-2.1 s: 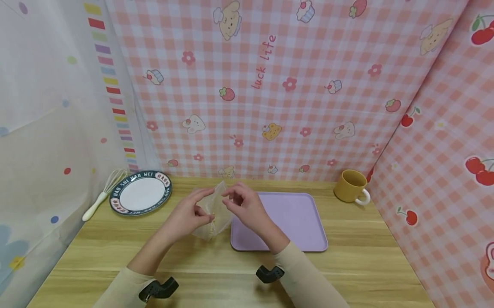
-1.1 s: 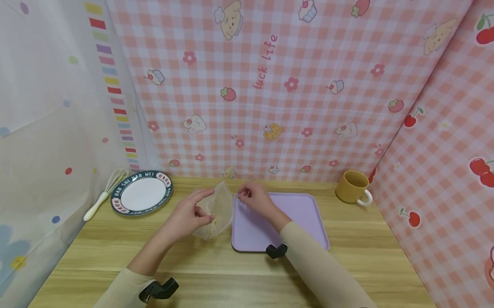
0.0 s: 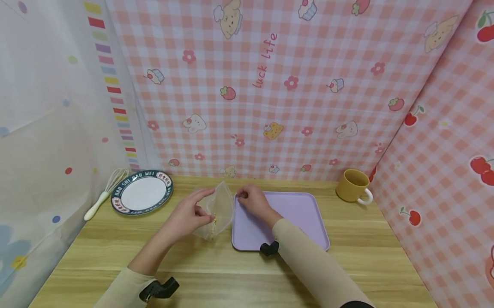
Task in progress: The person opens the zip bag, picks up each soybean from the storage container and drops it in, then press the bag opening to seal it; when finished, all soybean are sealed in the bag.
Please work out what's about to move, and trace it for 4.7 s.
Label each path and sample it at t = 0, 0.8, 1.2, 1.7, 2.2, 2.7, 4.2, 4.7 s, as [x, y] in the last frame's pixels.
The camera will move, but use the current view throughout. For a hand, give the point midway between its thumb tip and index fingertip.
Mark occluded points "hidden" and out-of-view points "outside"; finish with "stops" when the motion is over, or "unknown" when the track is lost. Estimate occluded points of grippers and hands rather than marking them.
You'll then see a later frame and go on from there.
clear plastic zip bag: [216, 211] [216, 211] [216, 211] [216, 211] [215, 212] [215, 211] [211, 202] [220, 210]
small yellow soybean: hidden [240, 192] [239, 189] [226, 195] hidden hidden hidden hidden
left hand: [216, 201] [215, 201] [215, 201] [215, 201] [215, 201] [215, 201] [196, 188] [195, 183]
right hand: [237, 196] [239, 191] [238, 187] [226, 194] [222, 191] [227, 187] [234, 180] [249, 175]

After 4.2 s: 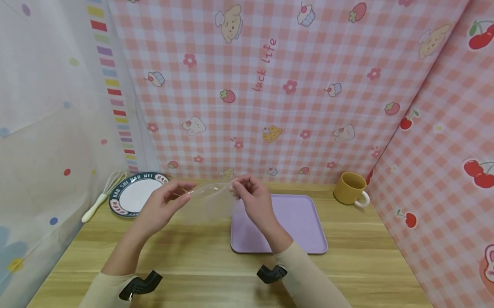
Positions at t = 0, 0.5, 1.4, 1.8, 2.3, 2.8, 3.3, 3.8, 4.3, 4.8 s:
clear plastic zip bag: [210, 204] [220, 212] [247, 234] [247, 232] [249, 234] [248, 236] [246, 237] [243, 238] [240, 240] [244, 244]
left hand: [196, 189] [195, 185] [222, 199] [222, 200] [225, 203] [227, 205] [226, 202] [228, 203] [230, 205] [233, 208]
right hand: [233, 182] [249, 177] [281, 199] [277, 205] [277, 208] [272, 211] [274, 209] [273, 210] [269, 212] [265, 212]

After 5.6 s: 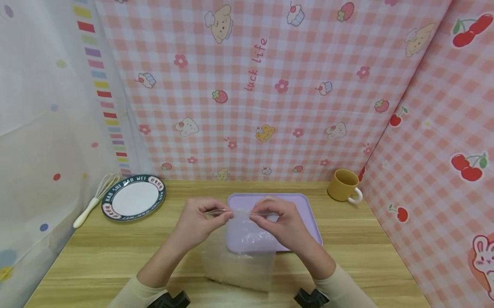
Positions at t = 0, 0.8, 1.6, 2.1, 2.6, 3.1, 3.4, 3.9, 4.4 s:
clear plastic zip bag: [240, 250] [242, 253] [244, 256] [241, 256] [233, 255] [234, 255] [233, 238] [225, 235] [208, 232]
left hand: [233, 211] [240, 214] [243, 217] [238, 214] [226, 212] [211, 211] [208, 204] [199, 196] [180, 197]
right hand: [250, 214] [247, 216] [245, 217] [250, 216] [262, 214] [267, 216] [266, 205] [259, 202] [242, 199]

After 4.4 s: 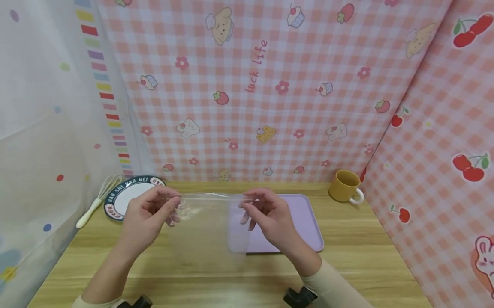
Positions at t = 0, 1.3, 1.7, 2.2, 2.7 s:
clear plastic zip bag: [209, 232] [196, 225] [196, 224] [196, 220] [196, 219]
left hand: [182, 197] [183, 181] [187, 180] [189, 182] [192, 183]
right hand: [243, 199] [219, 182] stops

